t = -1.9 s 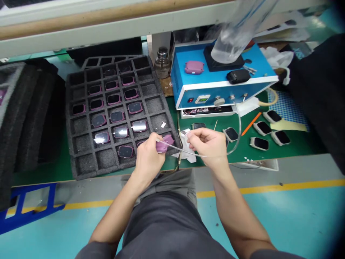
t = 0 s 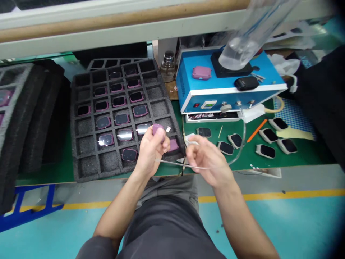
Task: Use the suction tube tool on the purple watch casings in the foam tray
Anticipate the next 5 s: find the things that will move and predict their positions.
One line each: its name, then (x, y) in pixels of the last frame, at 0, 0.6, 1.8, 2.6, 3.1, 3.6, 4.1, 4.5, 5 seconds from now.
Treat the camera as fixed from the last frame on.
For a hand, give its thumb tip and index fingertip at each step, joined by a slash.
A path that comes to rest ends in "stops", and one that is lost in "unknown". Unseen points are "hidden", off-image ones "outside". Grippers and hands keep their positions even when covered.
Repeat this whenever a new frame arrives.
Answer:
purple watch casing: (157, 130) (150, 132) (157, 128) stops
clear suction tube: (220, 167) (215, 164) (202, 139) (210, 136) (224, 134) (226, 134) (226, 134) (225, 135) (222, 135)
left hand: (168, 128)/(160, 133) (163, 128)/(152, 135) (158, 131)/(153, 126) stops
right hand: (195, 143)/(190, 142) (177, 168)/(169, 164) (172, 130)/(167, 128) stops

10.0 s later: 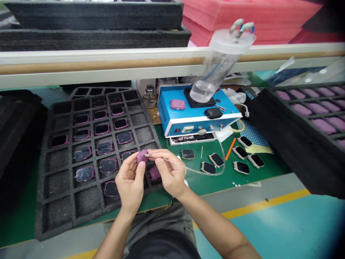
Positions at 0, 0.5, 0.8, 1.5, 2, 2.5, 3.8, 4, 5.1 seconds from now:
purple watch casing: (142, 156) (143, 157) (142, 156) (147, 131) (145, 135) stops
purple watch casing: (155, 173) (155, 173) (155, 173) (155, 173) (160, 174) (141, 165) (142, 170) (142, 171) (132, 175)
clear suction tube: (206, 173) (207, 174) (210, 173) (216, 182) (221, 208) (221, 208) (221, 208) (221, 208) (225, 219)
small white sticker: hidden hidden hidden (157, 159) (155, 156) (155, 154) (151, 167) (150, 169) hidden
left hand: (144, 161)/(139, 153) (145, 161)/(140, 153) (145, 160)/(140, 153) (144, 135)/(148, 130) (161, 179)/(158, 174) (144, 168)/(137, 162) (146, 171)/(140, 163) (143, 172)/(140, 163) (143, 174)/(135, 166)
right hand: (157, 159)/(150, 157) (157, 160)/(150, 157) (157, 159)/(151, 157) (163, 155)/(160, 148) (157, 153)/(156, 154) (155, 154)/(155, 156) (149, 166)/(153, 166) (147, 171)/(151, 169) outside

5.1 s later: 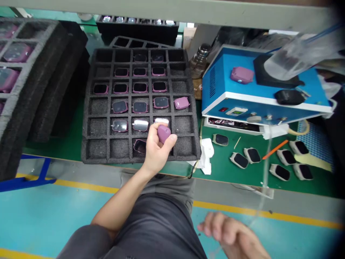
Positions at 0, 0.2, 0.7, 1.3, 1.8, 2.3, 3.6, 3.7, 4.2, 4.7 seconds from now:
purple watch casing: (164, 134) (168, 131) (177, 126) (179, 127) stops
clear suction tube: (262, 198) (255, 184) (249, 159) (250, 158) (252, 157) (262, 158) stops
left hand: (178, 135)/(167, 127) (167, 132)/(167, 123) (180, 134)/(175, 120) (180, 135)/(177, 121) (181, 134)/(177, 121) (182, 131)/(176, 118) stops
right hand: (243, 234)/(227, 243) (210, 189)/(192, 195) (192, 134)/(191, 132) (192, 133)/(191, 131) (191, 133)/(189, 131) (192, 131)/(189, 129) stops

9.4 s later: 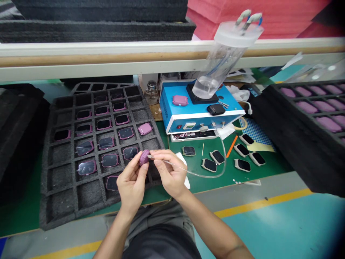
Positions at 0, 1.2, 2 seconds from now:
purple watch casing: (144, 158) (137, 163) (127, 197)
clear suction tube: (208, 177) (209, 183) (221, 198)
left hand: (148, 163)/(142, 151) (136, 165)/(135, 150) (125, 208)/(123, 182)
right hand: (157, 160)/(152, 160) (150, 170)/(144, 162) (171, 175)/(166, 173)

